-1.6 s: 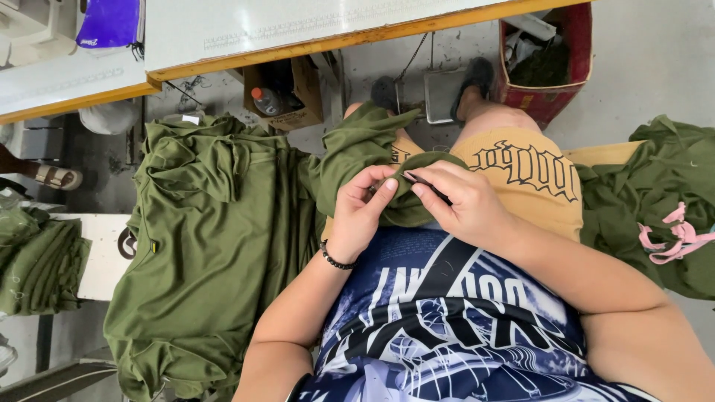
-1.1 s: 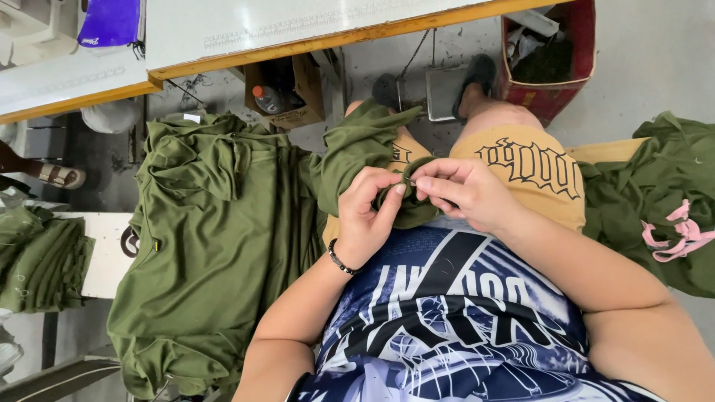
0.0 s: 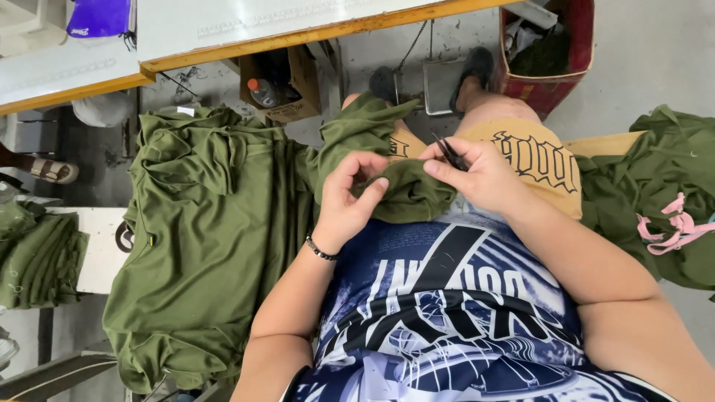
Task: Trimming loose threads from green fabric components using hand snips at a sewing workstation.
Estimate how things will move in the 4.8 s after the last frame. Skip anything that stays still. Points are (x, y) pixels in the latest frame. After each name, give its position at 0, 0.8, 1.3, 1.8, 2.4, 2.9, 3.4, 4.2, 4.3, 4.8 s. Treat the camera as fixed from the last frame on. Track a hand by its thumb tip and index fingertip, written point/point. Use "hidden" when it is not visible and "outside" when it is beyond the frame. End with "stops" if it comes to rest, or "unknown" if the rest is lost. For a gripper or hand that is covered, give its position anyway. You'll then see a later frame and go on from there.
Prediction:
green fabric garment: (366, 147) (365, 146) (364, 146) (365, 146) (368, 148) (362, 152) (344, 153) (352, 162) stops
black thread snips: (451, 155) (438, 176) (437, 176) (442, 176) (477, 143) (445, 174) (430, 191) (491, 109) (498, 111) (537, 102)
left hand: (384, 177)/(383, 161) (402, 167)/(405, 163) (405, 170)/(408, 164) (408, 172)/(413, 168) (410, 173)/(409, 172) (423, 189)/(416, 183) (412, 186)/(404, 197) (414, 198)/(420, 174) (420, 205)/(421, 169) (405, 211)/(388, 215)
right hand: (422, 169)/(419, 161) (427, 171)/(415, 162) (425, 174)/(416, 163) (430, 171)/(423, 173) (478, 131)/(470, 145) (429, 175)/(435, 180) (406, 196)/(399, 197) (456, 140)/(459, 146) (465, 140)/(462, 143) (505, 126)/(499, 134)

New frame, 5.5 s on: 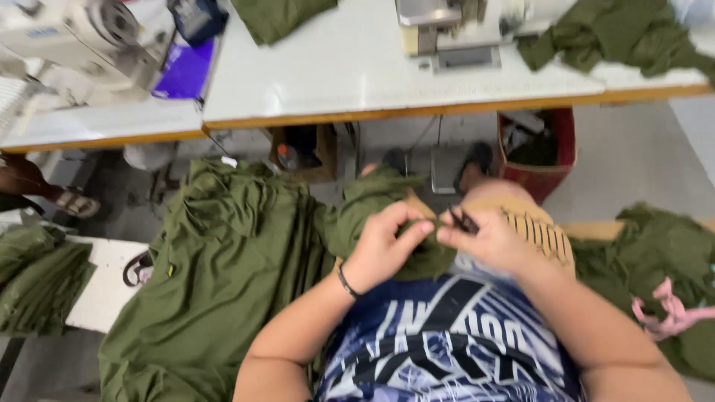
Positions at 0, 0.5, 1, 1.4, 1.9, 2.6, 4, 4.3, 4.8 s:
green fabric garment: (374, 210) (385, 202) (384, 202) (387, 203) (387, 201) (386, 205) (392, 204) (380, 206) (381, 205)
black thread snips: (463, 221) (457, 236) (455, 237) (455, 237) (458, 237) (470, 226) (460, 214) (454, 225) (462, 208)
left hand: (429, 225)/(426, 221) (427, 228)/(426, 221) (424, 229)/(425, 222) (427, 229)/(427, 222) (430, 228)/(428, 222) (430, 235)/(427, 234) (414, 235)/(429, 228) (414, 237)/(422, 242) (420, 244)/(421, 250)
right hand: (434, 234)/(443, 229) (450, 231)/(438, 227) (447, 235)/(436, 224) (446, 234)/(436, 223) (446, 229)/(438, 226) (465, 221)/(457, 234) (439, 234)/(438, 233) (427, 235)/(430, 234) (440, 226)/(439, 226)

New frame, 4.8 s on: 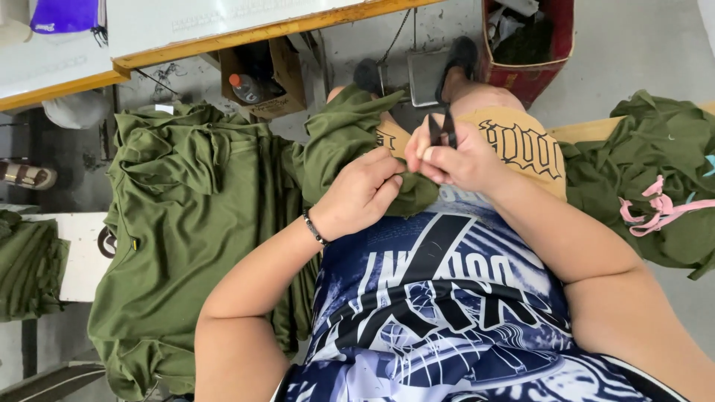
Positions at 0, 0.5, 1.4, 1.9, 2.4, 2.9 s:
green fabric garment: (346, 140) (344, 147) (347, 143) (355, 140) (357, 150) (374, 157)
black thread snips: (442, 130) (446, 131) (602, 27) (492, 108) (483, 110) (475, 111)
left hand: (397, 179)/(399, 186) (406, 185)/(397, 187) (362, 180)/(352, 168) (382, 172)/(380, 164) (384, 171)/(377, 151) (381, 157)/(383, 148)
right hand: (418, 155)/(416, 155) (429, 154)/(428, 157) (560, 56)/(565, 60) (460, 107)/(459, 124) outside (430, 135)/(459, 134)

